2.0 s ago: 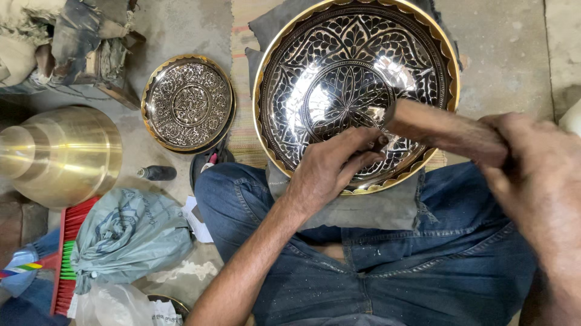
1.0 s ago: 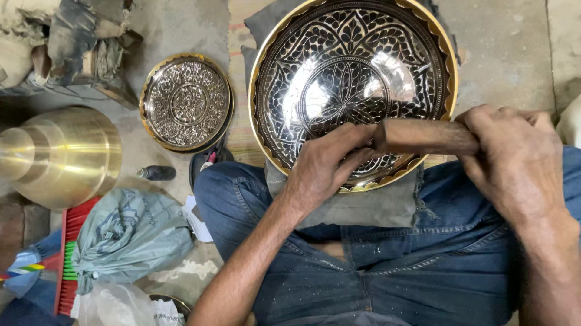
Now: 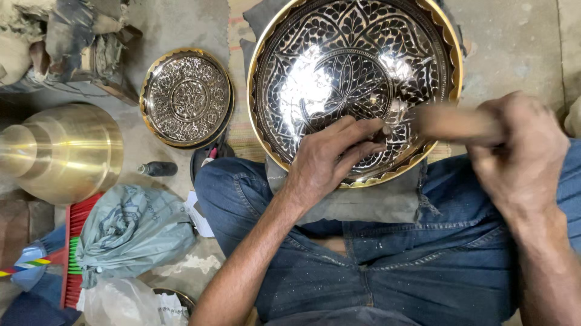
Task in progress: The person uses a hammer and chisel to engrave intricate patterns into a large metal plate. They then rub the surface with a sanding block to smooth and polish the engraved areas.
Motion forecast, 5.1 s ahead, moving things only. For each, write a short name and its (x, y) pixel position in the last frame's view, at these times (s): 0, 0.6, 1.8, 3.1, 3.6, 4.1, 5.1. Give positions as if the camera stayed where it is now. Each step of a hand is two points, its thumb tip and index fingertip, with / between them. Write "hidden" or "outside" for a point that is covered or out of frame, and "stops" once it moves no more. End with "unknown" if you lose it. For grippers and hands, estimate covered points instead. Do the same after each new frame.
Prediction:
wooden block mallet: (461, 124) (439, 135) (452, 119) (442, 126) (474, 100) (437, 130) (460, 116)
right hand: (474, 135)/(489, 120) (470, 142)/(473, 122) (478, 142)/(487, 118) (474, 145)/(480, 122) (474, 140)/(493, 115) (478, 159)/(481, 132) (474, 145)/(488, 126)

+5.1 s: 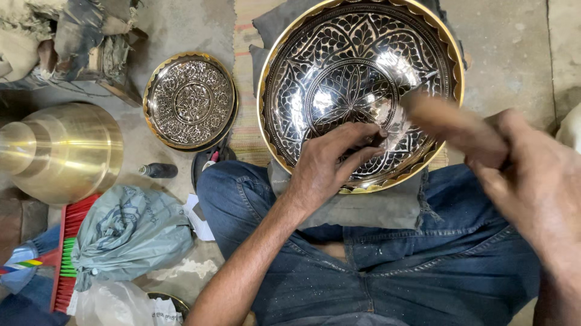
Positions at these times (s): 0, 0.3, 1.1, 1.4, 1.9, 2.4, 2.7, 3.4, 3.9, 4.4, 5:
wooden block mallet: (458, 128) (469, 125) (436, 144) (443, 142) (444, 135) (433, 144) (455, 134) (442, 134) (469, 121) (473, 131) (437, 143)
right hand: (471, 156)/(486, 137) (480, 154)/(496, 134) (471, 173)/(480, 148) (476, 162)/(484, 142) (484, 171)/(492, 144) (468, 172)/(476, 146) (476, 163)/(484, 137) (473, 167)/(486, 143) (487, 154)/(504, 132) (475, 159)/(501, 132) (470, 181)/(484, 156)

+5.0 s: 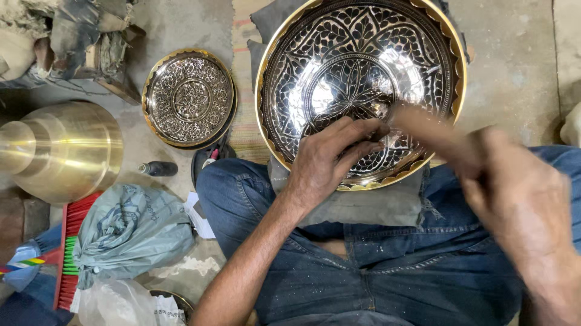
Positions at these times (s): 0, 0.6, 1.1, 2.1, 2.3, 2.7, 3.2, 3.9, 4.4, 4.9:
wooden block mallet: (438, 139) (456, 137) (429, 142) (436, 144) (506, 118) (453, 127) (510, 104) (483, 116) (543, 117) (498, 105)
small metal chisel: (379, 133) (381, 133) (373, 138) (376, 138) (367, 123) (377, 128) stops
right hand: (473, 177)/(487, 152) (465, 159)/(487, 131) (471, 176)/(480, 156) (469, 182)/(475, 154) (478, 154)/(514, 146) (467, 154)/(482, 121) (466, 132)/(497, 118) (480, 141)/(497, 117) (479, 127)/(493, 121) (464, 128)/(501, 110)

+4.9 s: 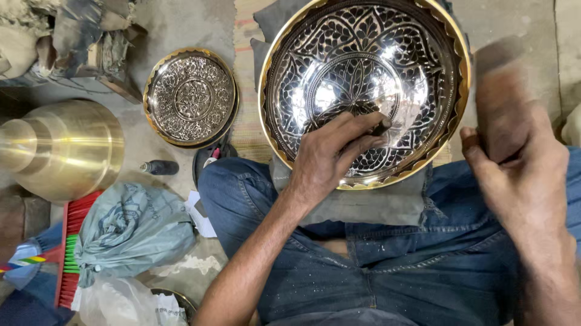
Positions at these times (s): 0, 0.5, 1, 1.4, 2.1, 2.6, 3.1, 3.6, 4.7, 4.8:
wooden block mallet: (502, 104) (448, 127) (435, 134) (433, 134) (514, 90) (454, 118) (434, 129) (441, 120) (440, 121) (448, 114)
small metal chisel: (382, 126) (383, 126) (375, 132) (376, 133) (339, 127) (370, 126) (364, 135) (368, 134) (373, 131) (375, 128)
left hand: (374, 145)/(380, 117) (376, 145)/(382, 113) (375, 144)/(380, 112) (376, 147)/(381, 115) (351, 138)/(347, 114) (377, 142)/(373, 119) (369, 142)/(368, 121) (370, 142)/(371, 121) stops
right hand: (467, 128)/(504, 109) (466, 161)/(486, 136) (468, 161)/(480, 141) (465, 165)/(481, 148) (474, 121)/(520, 113) (444, 154)/(469, 135) (477, 153)/(471, 110) (496, 134)/(494, 107) (500, 142)/(494, 117) (489, 138)/(492, 113)

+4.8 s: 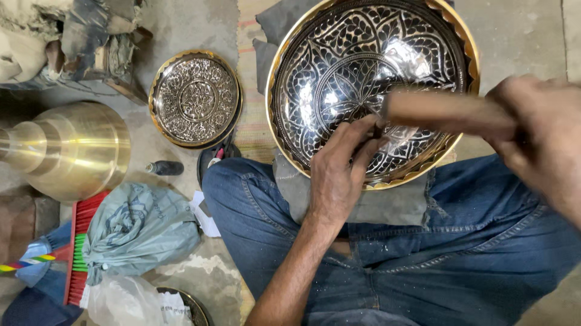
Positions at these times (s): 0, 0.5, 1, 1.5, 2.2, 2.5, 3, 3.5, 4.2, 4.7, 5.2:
wooden block mallet: (451, 113) (471, 103) (448, 124) (440, 134) (448, 104) (435, 119) (434, 120) (463, 84) (441, 117) (438, 129) (457, 104)
small metal chisel: (377, 128) (378, 128) (378, 131) (374, 138) (369, 135) (365, 133) (365, 137) (369, 133) (371, 134) (369, 139) (373, 134)
left hand: (374, 143)/(375, 119) (377, 144)/(377, 119) (376, 144)/(375, 118) (374, 147)/(376, 120) (370, 148)/(368, 127) (368, 147)/(366, 128) (368, 147)/(364, 125) (369, 147)/(367, 127) stops
right hand: (493, 137)/(496, 112) (482, 139)/(487, 108) (488, 142)/(493, 130) (489, 157)/(490, 136) (485, 124)/(479, 92) (500, 135)/(487, 99) (505, 128)/(493, 102) (474, 118)/(484, 85) (481, 145)/(480, 116) (475, 150)/(485, 126) (474, 146)/(492, 121)

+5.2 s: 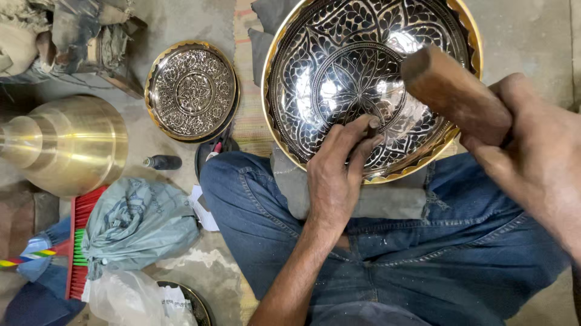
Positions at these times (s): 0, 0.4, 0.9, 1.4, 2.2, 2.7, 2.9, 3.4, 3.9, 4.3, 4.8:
wooden block mallet: (458, 95) (435, 112) (435, 124) (510, 77) (434, 112) (436, 127) (439, 123) (444, 108) (433, 127) (435, 131) (437, 131)
right hand: (475, 139)/(494, 112) (484, 139)/(491, 110) (489, 149)/(483, 117) (476, 118)/(493, 85) (478, 145)/(487, 119) (470, 149)/(475, 119) (486, 145)/(482, 116) (482, 135)/(489, 119) (486, 144)/(484, 114) (488, 155)/(484, 123) (477, 160)/(479, 129)

